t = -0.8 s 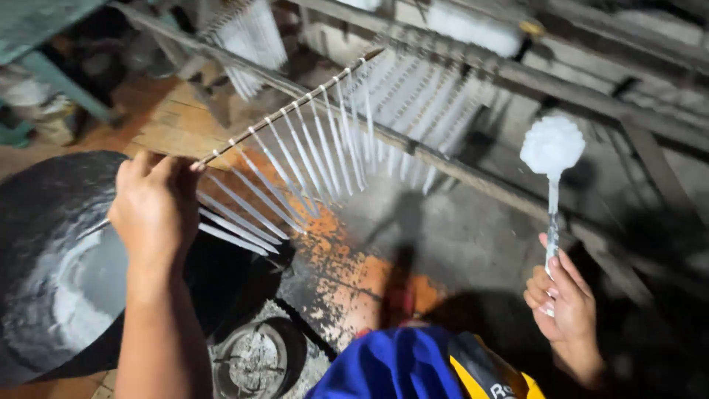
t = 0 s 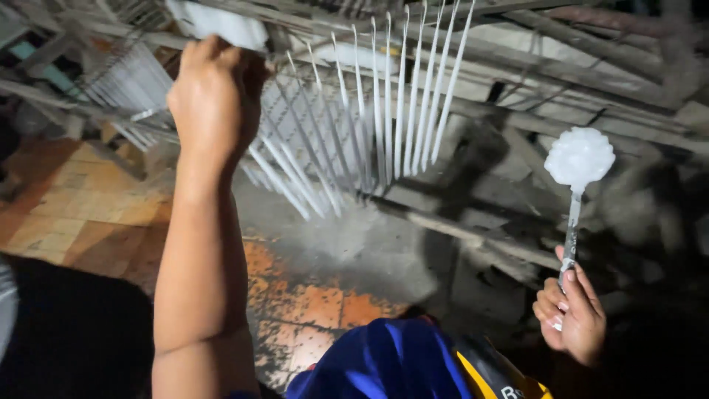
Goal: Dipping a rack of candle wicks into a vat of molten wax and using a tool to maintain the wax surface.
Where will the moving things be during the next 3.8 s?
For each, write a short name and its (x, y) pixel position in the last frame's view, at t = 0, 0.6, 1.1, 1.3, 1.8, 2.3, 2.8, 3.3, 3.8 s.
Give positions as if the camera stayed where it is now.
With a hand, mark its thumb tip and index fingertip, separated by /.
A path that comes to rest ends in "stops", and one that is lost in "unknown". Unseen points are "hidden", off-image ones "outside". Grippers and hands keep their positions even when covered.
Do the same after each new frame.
wooden rod with hanging white candles: (332, 122) (427, 108) (409, 135) (395, 133) (372, 125) (372, 133) (370, 133) (375, 121) (375, 121)
wax-coated ladle: (576, 199) (617, 180) (577, 162) (566, 147) (540, 126) (527, 126) (526, 132) (509, 139) (388, 167)
left hand: (270, 68)/(252, 73) (395, 85)/(387, 84) (382, 142)/(376, 148) (364, 151)/(367, 151) (357, 147)/(359, 150) (360, 153)/(361, 154) (362, 152)/(357, 157) (395, 144)/(393, 156) (430, 188)/(440, 188)
right hand: (569, 276)/(558, 249) (616, 252)/(602, 229) (581, 224)/(568, 208) (570, 205)/(558, 190) (548, 177)/(537, 165) (541, 176)/(527, 166) (539, 181)/(527, 172) (531, 188)/(514, 183) (434, 218)/(433, 223)

